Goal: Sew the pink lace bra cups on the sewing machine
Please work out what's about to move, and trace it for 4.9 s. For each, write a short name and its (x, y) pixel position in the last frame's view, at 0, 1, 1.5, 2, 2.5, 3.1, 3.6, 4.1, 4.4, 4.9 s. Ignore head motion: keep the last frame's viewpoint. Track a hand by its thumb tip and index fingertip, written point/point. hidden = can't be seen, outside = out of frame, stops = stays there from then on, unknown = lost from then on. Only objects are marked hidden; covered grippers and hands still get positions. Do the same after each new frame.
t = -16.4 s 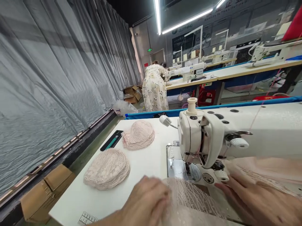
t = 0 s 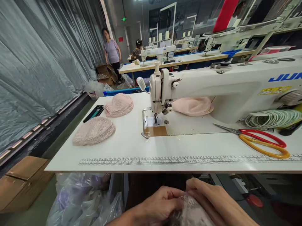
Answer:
pink lace and mesh bra cup: (193, 213) (175, 215) (170, 218) (172, 218) (166, 213) (161, 212) (159, 222) (164, 218) (161, 220) (163, 223)
left hand: (193, 208)/(195, 212) (180, 211)/(182, 197) (169, 220)/(172, 208) (168, 211)/(159, 216) (169, 224)/(160, 223) (155, 215)/(152, 215) (157, 224)/(157, 218) (155, 214)/(149, 222) (154, 215)/(151, 220) outside/(156, 222)
right hand: (195, 195)/(194, 204) (179, 204)/(176, 195) outside/(168, 207) outside/(182, 222) (184, 215)/(175, 198) (170, 201)/(175, 209) outside/(158, 213) (170, 216)/outside outside outside

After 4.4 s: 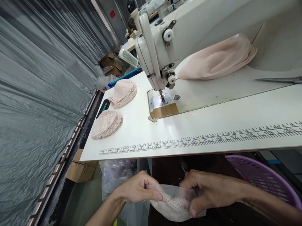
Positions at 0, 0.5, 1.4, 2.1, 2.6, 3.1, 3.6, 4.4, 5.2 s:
pink lace and mesh bra cup: (176, 203) (178, 205) (180, 210) (159, 176) (173, 191) (172, 198) (175, 201) (176, 200) (172, 204)
left hand: (166, 200)/(166, 200) (168, 217)/(172, 203) (172, 219)/(179, 213) (153, 168)/(151, 170) (170, 208)/(162, 194) (168, 200)/(170, 198) (168, 210)/(172, 202) (172, 208)/(176, 199) (165, 213)/(172, 203)
right hand: (190, 217)/(190, 212) (186, 209)/(197, 212) (188, 217)/(194, 221) (164, 183)/(153, 178) (178, 192)/(180, 196) (172, 197)/(185, 202) (179, 199)/(189, 202) (179, 202)/(189, 204) (178, 206)/(187, 207)

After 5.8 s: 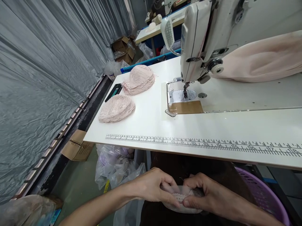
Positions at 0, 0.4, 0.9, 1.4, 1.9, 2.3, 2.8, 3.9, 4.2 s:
pink lace and mesh bra cup: (182, 198) (186, 200) (187, 204) (186, 201) (183, 198) (187, 200) (186, 197) (183, 198) (184, 197)
left hand: (184, 212)/(179, 200) (181, 206)/(179, 200) (183, 212)/(176, 205) (177, 206)/(178, 202) (178, 203)/(184, 200) (182, 204)/(187, 200) (185, 212)/(182, 200) (183, 221)/(185, 201) (182, 217)/(182, 201)
right hand: (182, 202)/(192, 207) (198, 205)/(204, 203) (200, 209)/(200, 206) (193, 205)/(189, 206) (188, 200)/(191, 204) (192, 206)/(197, 206) (192, 200)/(204, 204) (187, 198)/(197, 200) (188, 193)/(193, 192)

